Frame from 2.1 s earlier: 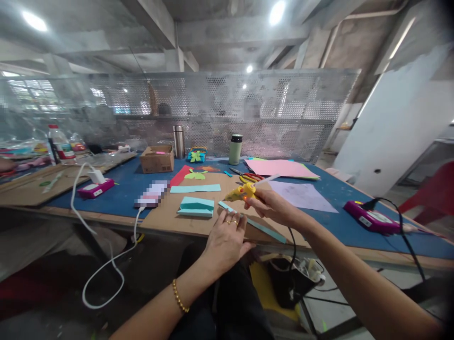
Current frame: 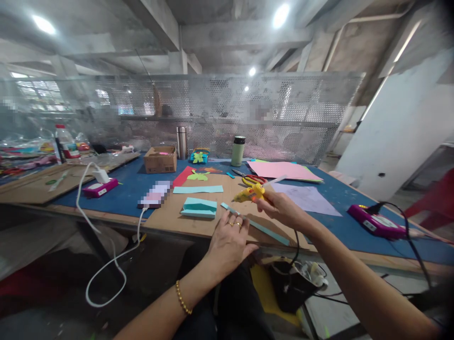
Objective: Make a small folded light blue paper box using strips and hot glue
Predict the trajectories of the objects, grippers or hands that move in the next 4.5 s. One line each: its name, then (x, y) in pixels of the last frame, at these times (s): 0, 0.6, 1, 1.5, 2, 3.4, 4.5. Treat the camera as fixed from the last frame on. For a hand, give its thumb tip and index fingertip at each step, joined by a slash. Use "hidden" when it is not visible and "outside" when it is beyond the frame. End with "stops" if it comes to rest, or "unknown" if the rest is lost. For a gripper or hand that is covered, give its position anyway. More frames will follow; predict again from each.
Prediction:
yellow hot glue gun: (255, 193) (286, 205) (294, 209) stops
long narrow light blue paper strip: (255, 225) (255, 225) (230, 210) (229, 209) (246, 214) (247, 230) (258, 234)
folded light blue paper box: (199, 208) (199, 208) (199, 208) (206, 209) hidden (216, 211) (215, 209)
left hand: (258, 247)/(249, 219) (257, 247)/(250, 220) (253, 247)/(250, 224) (205, 208)/(218, 198) unknown
right hand: (254, 199)/(260, 209) (292, 209)/(293, 204) (242, 210)/(246, 216) (236, 212)/(236, 213) (238, 193)/(239, 200) (238, 204)/(239, 211) (244, 208)/(246, 215)

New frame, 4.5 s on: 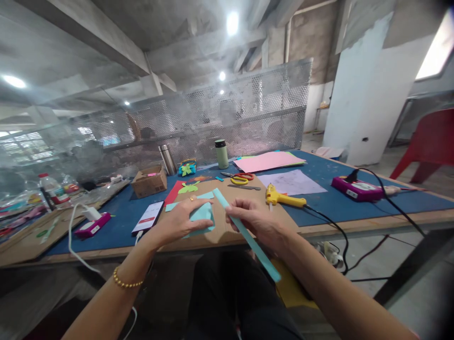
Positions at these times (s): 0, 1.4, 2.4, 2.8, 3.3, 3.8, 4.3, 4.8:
long narrow light blue paper strip: (243, 231) (271, 253) (273, 261) (274, 261) (273, 261) (274, 262) (261, 213) (261, 193)
folded light blue paper box: (202, 217) (206, 234) (208, 239) (209, 240) (207, 242) (208, 242) (206, 230) (217, 223)
left hand: (213, 223)/(214, 202) (216, 252)/(223, 216) (218, 259)/(226, 220) (219, 264)/(230, 224) (219, 264)/(229, 223) (220, 264)/(230, 223) (221, 233)/(218, 208) (229, 230)/(216, 201)
right hand: (224, 210)/(229, 216) (226, 246)/(236, 245) (225, 246)/(233, 253) (222, 245)/(229, 256) (221, 244)/(223, 254) (221, 244)/(219, 250) (233, 221)/(226, 221) (228, 213)/(232, 229)

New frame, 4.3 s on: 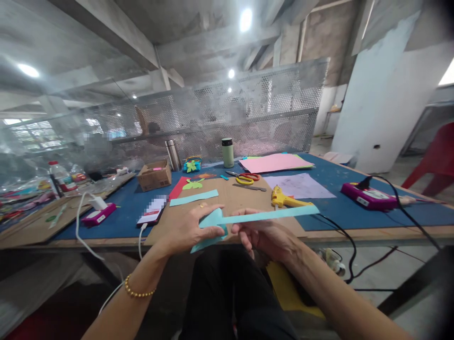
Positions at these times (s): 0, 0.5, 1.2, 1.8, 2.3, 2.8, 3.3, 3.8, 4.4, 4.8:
long narrow light blue paper strip: (270, 214) (271, 195) (269, 191) (254, 184) (245, 178) (205, 149) (204, 155) (206, 154) (211, 155) (212, 155)
folded light blue paper box: (211, 228) (223, 221) (227, 220) (221, 249) (215, 243) (211, 191) (215, 195) (215, 198) stops
left hand: (227, 231)/(225, 207) (234, 229)/(223, 200) (232, 228)/(225, 199) (225, 224)/(227, 220) (222, 222)/(222, 223) (211, 179)/(208, 180) (211, 180)/(211, 182) (214, 182)/(213, 183) (214, 184)/(216, 184) (214, 186)/(217, 185)
right hand: (240, 220)/(233, 220) (235, 212)/(238, 228) (233, 220)/(234, 224) (234, 228)/(238, 233) (227, 222)/(234, 227) (223, 169)/(223, 172) (220, 173)/(219, 174) (216, 182)/(215, 180) (215, 184)/(216, 184) (215, 185)/(216, 185)

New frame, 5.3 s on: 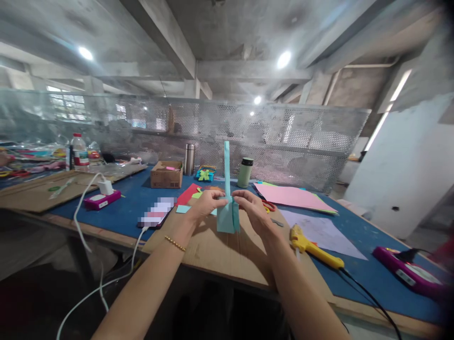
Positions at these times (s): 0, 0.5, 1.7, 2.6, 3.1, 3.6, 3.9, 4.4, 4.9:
left hand: (231, 202)/(230, 202) (230, 197)/(226, 199) (232, 198)/(231, 198) (227, 194)/(225, 195) (229, 192)/(227, 194) (230, 193)/(228, 195) (232, 193)/(230, 195) (234, 200)/(228, 204) (234, 202)/(229, 203)
right hand: (234, 199)/(230, 197) (233, 199)/(230, 198) (230, 199)/(230, 202) (229, 198)/(228, 203) (228, 200)/(227, 204) (229, 202)/(229, 206) stops

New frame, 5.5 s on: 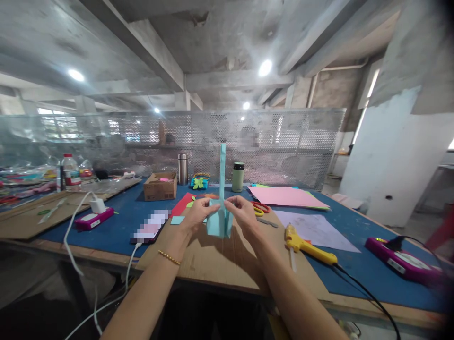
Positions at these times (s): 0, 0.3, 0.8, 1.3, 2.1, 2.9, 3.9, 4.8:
long narrow light blue paper strip: (223, 173) (230, 177) (227, 177) (227, 176) (218, 191) (210, 240) (217, 237) (226, 234)
folded light blue paper box: (219, 220) (220, 225) (221, 228) (217, 228) (214, 228) (211, 226) (212, 212) (213, 210)
left hand: (223, 206)/(220, 208) (226, 211)/(223, 205) (226, 211)/(224, 209) (225, 211)/(221, 209) (221, 208)/(221, 208) (215, 209)/(211, 210) (212, 197)/(210, 199) (212, 197)/(210, 199)
right hand: (225, 201)/(227, 203) (229, 200)/(227, 199) (226, 202)/(226, 203) (225, 203)/(224, 204) (224, 207)/(221, 207) (222, 212)/(219, 214) (216, 214)/(217, 221) (218, 216)/(220, 216)

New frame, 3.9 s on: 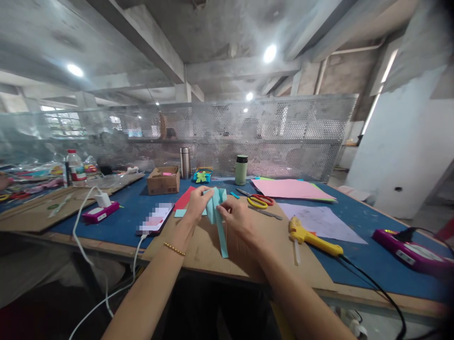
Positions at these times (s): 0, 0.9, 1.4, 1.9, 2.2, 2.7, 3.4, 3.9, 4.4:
long narrow light blue paper strip: (221, 230) (230, 226) (225, 226) (227, 226) (233, 229) (235, 197) (245, 179) (241, 183) (241, 182)
folded light blue paper box: (216, 205) (216, 203) (214, 203) (216, 203) (215, 214) (217, 204) (230, 202) (232, 207) (232, 208)
left hand: (215, 190)/(214, 193) (215, 190)/(213, 193) (213, 189)/(210, 190) (212, 190)/(208, 189) (219, 206)/(220, 205) (218, 204)/(215, 204) (240, 198)/(236, 197) (240, 199)/(237, 199) (240, 196)/(236, 201)
right hand: (220, 207)/(220, 214) (222, 209)/(223, 209) (219, 207)/(224, 215) (222, 207)/(225, 215) (219, 210)/(224, 217) (239, 194)/(236, 193) (239, 185)/(248, 193) (237, 189)/(239, 193) (236, 188)/(241, 195)

